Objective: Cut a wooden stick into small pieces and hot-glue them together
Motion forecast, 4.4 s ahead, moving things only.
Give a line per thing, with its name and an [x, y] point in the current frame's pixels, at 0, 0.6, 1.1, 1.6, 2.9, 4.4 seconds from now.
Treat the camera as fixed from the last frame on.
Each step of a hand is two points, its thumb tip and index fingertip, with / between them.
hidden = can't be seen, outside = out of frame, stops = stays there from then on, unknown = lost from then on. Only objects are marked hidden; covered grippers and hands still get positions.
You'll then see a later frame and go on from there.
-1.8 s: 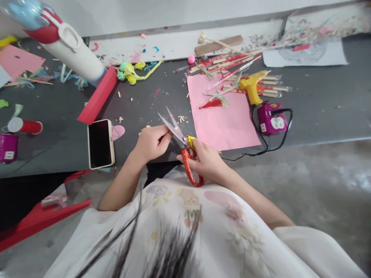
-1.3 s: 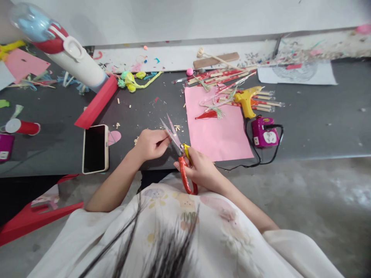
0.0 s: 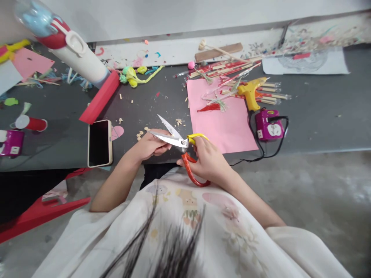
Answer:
left hand: [174, 139]/[167, 148] [173, 134]/[175, 139] [170, 131]/[173, 136] [170, 134]/[165, 146] [173, 138]/[169, 144] [165, 142]/[160, 151]
right hand: [179, 160]/[188, 146] [180, 153]/[191, 151] [178, 150]/[188, 147] [176, 153]/[188, 148] [175, 156]/[187, 144] [177, 157]/[188, 149]

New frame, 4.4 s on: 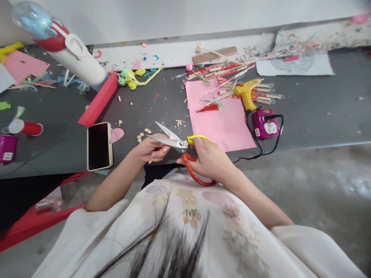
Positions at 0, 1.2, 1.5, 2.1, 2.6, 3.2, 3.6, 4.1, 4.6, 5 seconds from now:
scissors with red and yellow handles: [183, 144] [186, 140] [185, 142] [179, 140] [178, 140] [187, 133] [211, 127] [236, 122] stops
long thin wooden stick: [155, 154] hidden hidden hidden [164, 132] [171, 128] [177, 127] [185, 125] [203, 125] [195, 126]
left hand: [168, 142]/[163, 152] [170, 138]/[168, 153] [170, 138]/[171, 146] [168, 129]/[166, 137] [168, 129]/[165, 138] [172, 125]/[169, 131] [173, 127]/[165, 134] [189, 126]/[191, 127] [217, 113]/[211, 115] [210, 87]/[211, 88]
right hand: [180, 157]/[189, 149] [179, 157]/[191, 146] [179, 153]/[190, 150] [177, 158]/[185, 154] [178, 156]/[185, 152] [184, 142]/[190, 148] [213, 134]/[217, 138] [235, 129]/[242, 132] [236, 128]/[244, 129] [245, 124]/[240, 132]

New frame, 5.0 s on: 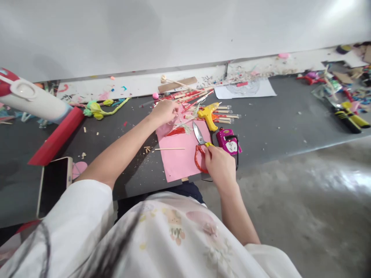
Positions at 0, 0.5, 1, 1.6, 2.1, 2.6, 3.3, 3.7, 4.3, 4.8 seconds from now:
small cut piece of wooden stick: hidden hidden hidden [147, 157] [150, 156] [153, 154] [144, 164] [151, 161] [153, 151] [148, 151]
left hand: [175, 114]/[178, 114] [176, 115]/[178, 117] [157, 117]/[159, 117] [137, 169]/[150, 161] [161, 188]/[178, 172] [146, 167]/[147, 154] [138, 167]/[136, 151] [137, 165]/[136, 151] [122, 166]/[126, 158] [120, 166]/[124, 160]
right hand: [207, 148]/[206, 155] [198, 146]/[194, 150] [220, 138]/[190, 133] [209, 145]/[158, 136] [184, 146]/[140, 135] [154, 158]/[154, 150] [143, 168]/[137, 167] [147, 163]/[147, 162] [152, 155]/[153, 155] [148, 157]/[147, 157]

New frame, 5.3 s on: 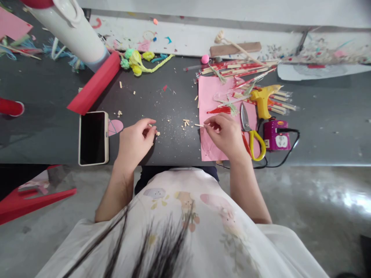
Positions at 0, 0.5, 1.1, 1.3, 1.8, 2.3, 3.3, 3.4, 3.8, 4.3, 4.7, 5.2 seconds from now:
long thin wooden stick: [208, 127] [209, 127] [210, 127] [205, 124] [195, 115] stops
small cut piece of wooden stick: hidden hidden hidden hidden hidden hidden hidden [192, 87] [189, 114] [186, 124] [196, 124] [186, 127]
left hand: [154, 129]/[156, 123] [156, 130]/[158, 126] [154, 130]/[156, 126] [151, 131]/[153, 128] [148, 132]/[151, 130] [146, 134]/[150, 130] [147, 133]/[150, 130] [149, 134]/[152, 131] [161, 139]/[166, 136] [167, 142]/[171, 140] [168, 143]/[171, 140] [171, 146]/[175, 145]
right hand: [208, 125]/[205, 124] [213, 128]/[211, 126] [214, 127]/[210, 128] [209, 124]/[206, 125] [201, 109]/[197, 106] [200, 84]/[196, 84] [194, 83]/[193, 84] [194, 86]/[192, 87] [192, 114]/[189, 112] [187, 130]/[189, 122] [195, 126]/[199, 120] [189, 131]/[185, 126]

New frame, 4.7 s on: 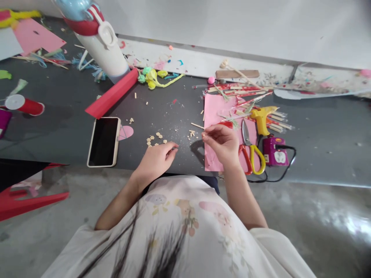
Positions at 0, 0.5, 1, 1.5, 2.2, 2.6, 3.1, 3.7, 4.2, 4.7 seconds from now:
pink paper sheet: [228, 130] [228, 130] [228, 130] [228, 130] [233, 134] [231, 134] [230, 138] [226, 138] stops
small cut piece of wooden stick: [203, 135] [192, 137] [188, 139] hidden hidden hidden hidden hidden hidden hidden
left hand: [176, 150]/[178, 148] [179, 154]/[181, 153] [185, 162]/[187, 164] [184, 159]/[187, 159] [184, 159]/[186, 159] [184, 159]/[187, 159] [186, 157]/[189, 158] [204, 121]/[202, 123] [210, 117]/[206, 121] [188, 138]/[185, 139]
right hand: [202, 137]/[206, 131] [196, 141]/[192, 136] [192, 144]/[189, 138] [203, 124]/[199, 123] [206, 111]/[208, 111] [212, 106]/[208, 104] [231, 107]/[232, 105] [230, 109]/[229, 107] [229, 111]/[226, 108] [227, 112]/[225, 108]

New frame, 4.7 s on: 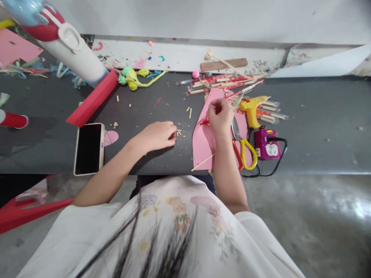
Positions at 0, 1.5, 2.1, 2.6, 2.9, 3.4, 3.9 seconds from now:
long thin wooden stick: [203, 162] [203, 162] [203, 162] [213, 161] [211, 166] [210, 167] [217, 177]
left hand: [173, 139]/[171, 140] [172, 138]/[169, 142] [184, 148]/[182, 150] [207, 170]/[205, 175] [206, 167]/[203, 171] [207, 166]/[204, 167] [211, 170]/[211, 171]
right hand: [212, 107]/[210, 104] [224, 104]/[223, 100] [223, 104]/[221, 100] [221, 104]/[219, 101] [220, 104]/[218, 101] [243, 107]/[241, 101] [218, 153]/[215, 161]

